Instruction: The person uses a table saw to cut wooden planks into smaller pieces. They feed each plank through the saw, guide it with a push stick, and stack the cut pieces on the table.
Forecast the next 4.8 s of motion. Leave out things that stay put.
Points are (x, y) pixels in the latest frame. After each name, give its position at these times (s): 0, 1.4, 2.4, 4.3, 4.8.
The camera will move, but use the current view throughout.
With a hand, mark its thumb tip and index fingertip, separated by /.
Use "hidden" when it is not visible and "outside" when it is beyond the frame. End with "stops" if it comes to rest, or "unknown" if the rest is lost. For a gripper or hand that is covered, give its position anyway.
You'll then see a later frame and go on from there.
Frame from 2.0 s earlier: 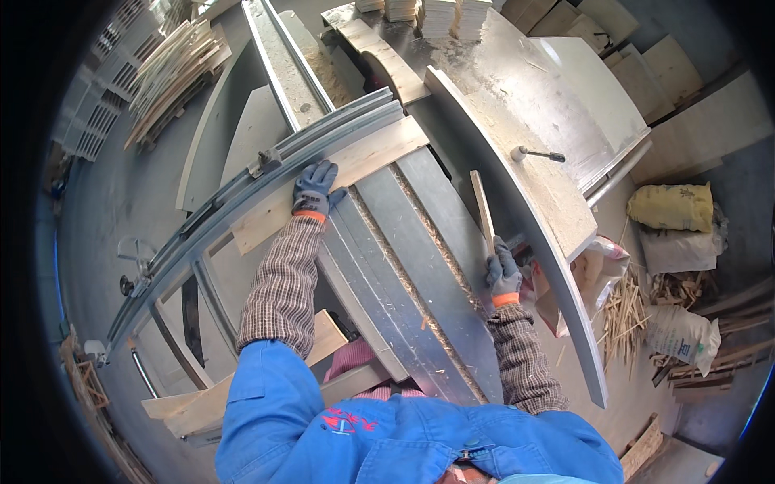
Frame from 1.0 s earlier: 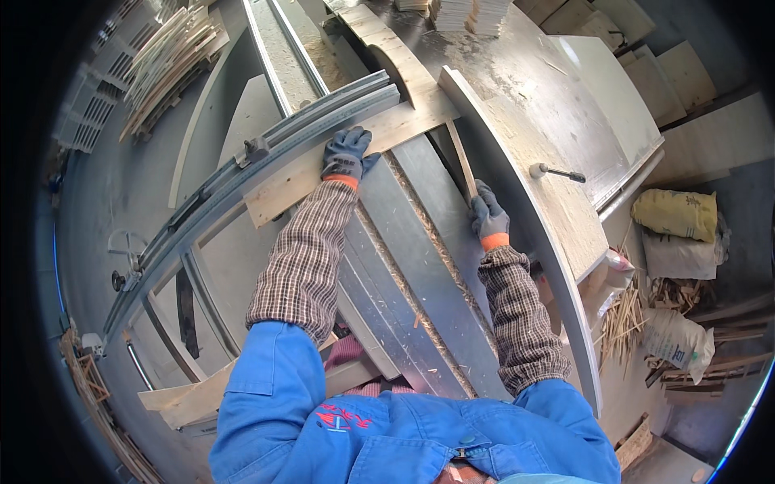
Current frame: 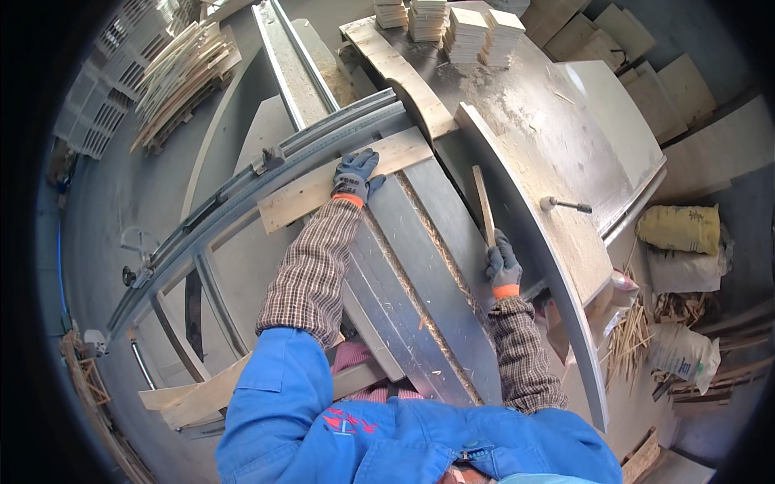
short wooden plank: (345, 178) (387, 178) (374, 161) (346, 154) (346, 154)
wooden push stick: (484, 208) (491, 236) (470, 185) (486, 442) (486, 442)
long wooden plank: (212, 396) (212, 396) (212, 396) (249, 443) (244, 407)
left hand: (379, 179)/(374, 156) (399, 186)/(397, 166) (391, 167)/(389, 150) (283, 336)/(272, 322) (277, 365)/(254, 354)
right hand: (493, 248)/(495, 234) (489, 241)/(490, 228) (478, 213)/(482, 199) (414, 333)/(409, 317) (414, 318)/(400, 301)

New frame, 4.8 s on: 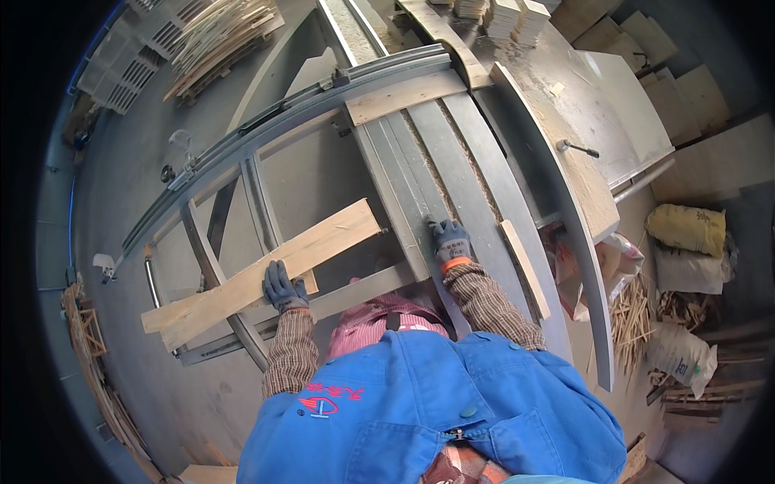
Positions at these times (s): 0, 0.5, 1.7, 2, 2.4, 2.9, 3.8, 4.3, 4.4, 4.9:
metal sliding saw table with crosscut fence: (448, 191) (447, 187) (451, 175) (450, 173) (446, 176) (437, 188) stops
bunch of small wooden squares: hidden (449, 52) (449, 52) (449, 52) (449, 52) (452, 46) (472, 64) (477, 74) (480, 71) (494, 101)
right hand: (439, 237)/(429, 220) (441, 232)/(429, 215) (438, 208)/(436, 205) (437, 205)/(436, 201) (430, 209)/(427, 200) (460, 70)/(462, 55) (486, 82)/(475, 80) (471, 103)/(493, 82) (475, 100)/(497, 79) (490, 132)/(511, 101)

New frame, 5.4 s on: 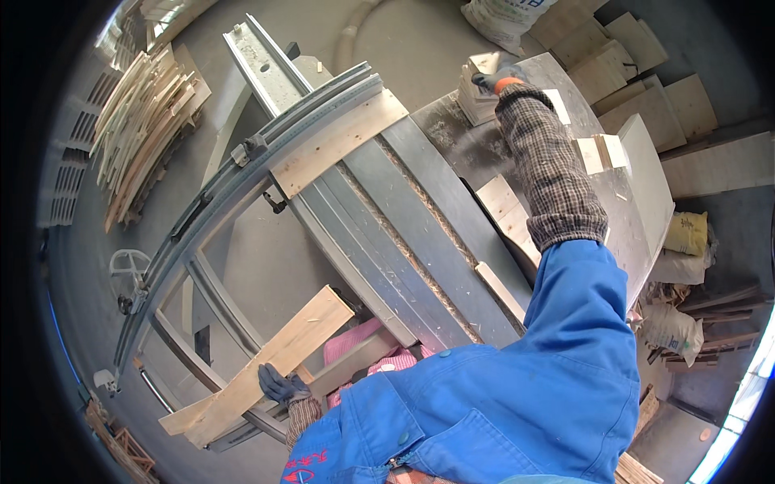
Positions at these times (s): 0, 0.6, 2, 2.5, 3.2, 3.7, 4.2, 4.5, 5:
bunch of small wooden squares: (507, 212) (507, 212) (529, 205) (507, 185) (452, 145) (535, 186) (579, 197) (448, 47) (448, 47)
left hand: (287, 370)/(268, 364) (272, 367)/(261, 362) (287, 366)/(266, 361) (281, 366)/(265, 361) (285, 367)/(265, 362) (284, 365)/(266, 361) (278, 366)/(260, 360) (342, 352)/(328, 337) (361, 323)/(354, 322)
right hand: (469, 76)/(497, 57) (578, 178)/(575, 159) (524, 222)/(534, 193) (505, 204)/(516, 169) (453, 170)/(465, 119) (528, 207)/(539, 164) (561, 200)/(592, 191) (603, 212)/(617, 209) (501, 335)/(505, 333)

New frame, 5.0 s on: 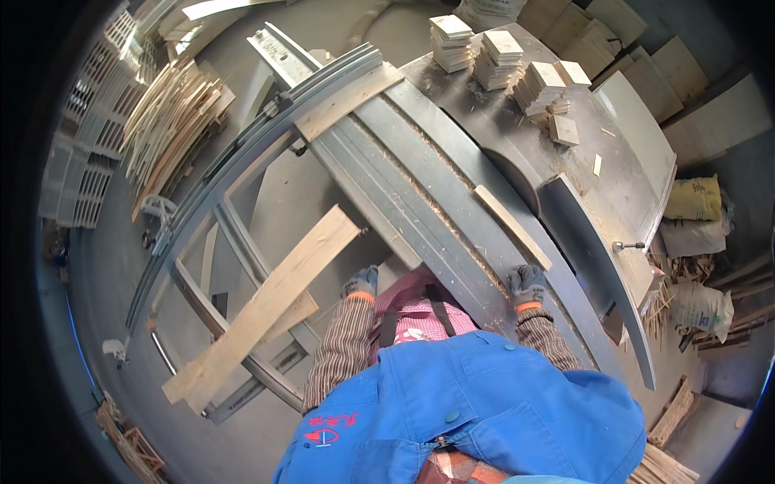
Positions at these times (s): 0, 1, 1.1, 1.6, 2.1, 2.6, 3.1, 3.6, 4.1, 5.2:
short wooden plank: (349, 99) (349, 99) (349, 99) (349, 99) (349, 99) (349, 99) (353, 102) (355, 101) (364, 96) (379, 83)
wooden push stick: (513, 226) (513, 226) (513, 226) (513, 226) (513, 226) (513, 226) (506, 227) (488, 158) (471, 137) (438, 100)
metal sliding saw table with crosscut fence: (419, 181) (414, 187) (416, 190) (411, 193) (409, 192) (404, 173) (404, 173) (404, 173) (404, 173) (405, 148)
left hand: (372, 266)/(366, 272) (366, 263)/(360, 270) (363, 263)/(357, 269) (361, 268)/(356, 274) (392, 287)/(389, 277) (321, 166)/(312, 154) (340, 140)/(330, 125) (345, 130)/(353, 119) (360, 120)/(359, 108) (382, 102)/(366, 77)
right hand: (513, 273)/(517, 272) (514, 273)/(517, 272) (513, 272)/(517, 271) (513, 275)/(518, 273) (475, 138)/(473, 123) (468, 132)/(469, 119) (512, 243)/(521, 223) (495, 174)/(496, 168) (477, 161)/(479, 148) (449, 113)/(448, 110)

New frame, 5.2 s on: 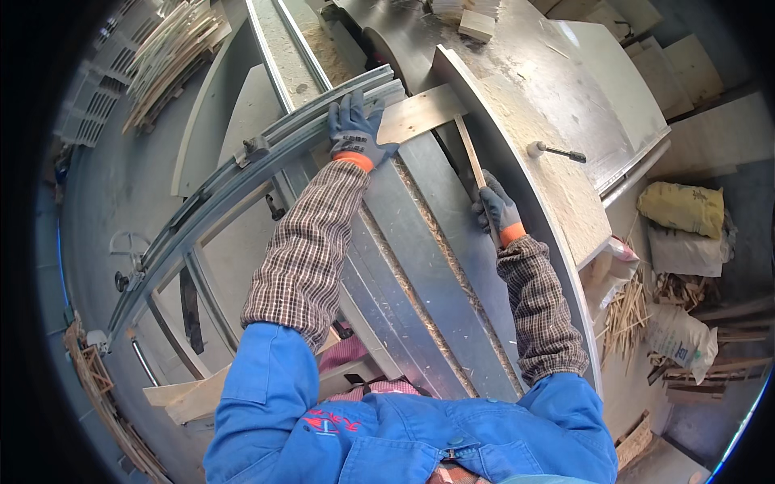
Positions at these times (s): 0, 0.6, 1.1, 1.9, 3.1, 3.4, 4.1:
short wooden plank: (394, 125) (388, 125) (367, 129) (381, 132) (406, 121) (404, 121) (390, 126)
wooden push stick: (472, 160) (471, 156) (472, 157) (485, 235) (474, 168) (473, 166) (470, 159)
small wooden square: hidden hidden (415, 102) (417, 70) stops
left hand: (394, 143)/(380, 100) (394, 143)/(377, 112) (394, 139)/(377, 109) (389, 146)/(370, 117) (395, 153)/(367, 133) stops
right hand: (482, 190)/(480, 174) (480, 187)/(478, 170) (472, 191)/(471, 184) (499, 284)/(497, 267) (489, 213)/(490, 195) (488, 211)/(489, 193) (485, 199)/(488, 180)

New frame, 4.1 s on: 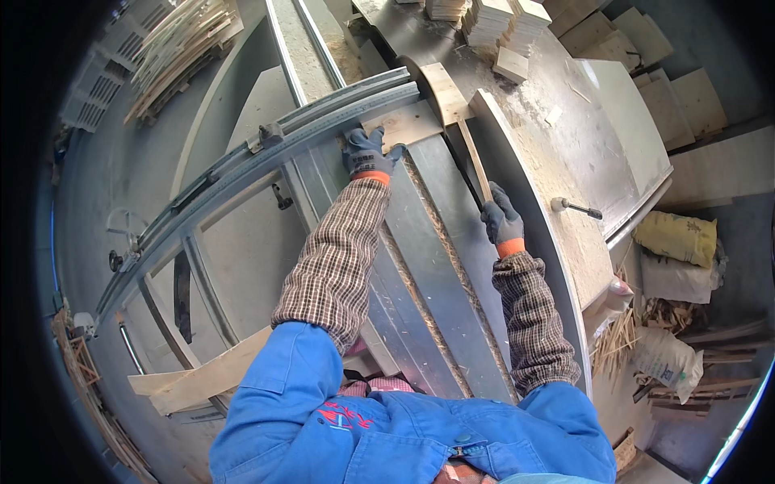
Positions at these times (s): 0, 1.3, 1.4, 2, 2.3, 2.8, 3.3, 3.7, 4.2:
short wooden plank: (402, 127) (440, 127) (440, 127) (433, 123) (424, 123) (412, 130) (413, 187) (512, 320) hidden
wooden push stick: (476, 163) (489, 179) (488, 178) (484, 170) (482, 168) (490, 176) (475, 271) (487, 267) (487, 267)
metal sliding saw table with crosscut fence: (417, 244) (408, 239) (408, 238) (410, 234) (410, 232) (409, 233) (405, 256) stops
small wooden square: (454, 108) (435, 84) stops
left hand: (401, 150)/(375, 129) (433, 148)/(416, 133) (432, 147)/(416, 132) (428, 143)/(414, 125) (427, 142)/(413, 124) (405, 144)/(406, 130) (411, 210)/(403, 183) (487, 337)/(510, 307) (344, 298)/(334, 273)
right hand: (487, 203)/(490, 186) (493, 224)/(496, 208) (492, 223)/(495, 207) (487, 216)/(492, 200) (487, 213)/(491, 198) (494, 230)/(498, 213) (491, 309)/(506, 290) (526, 325)/(526, 312) (538, 343)/(546, 333)

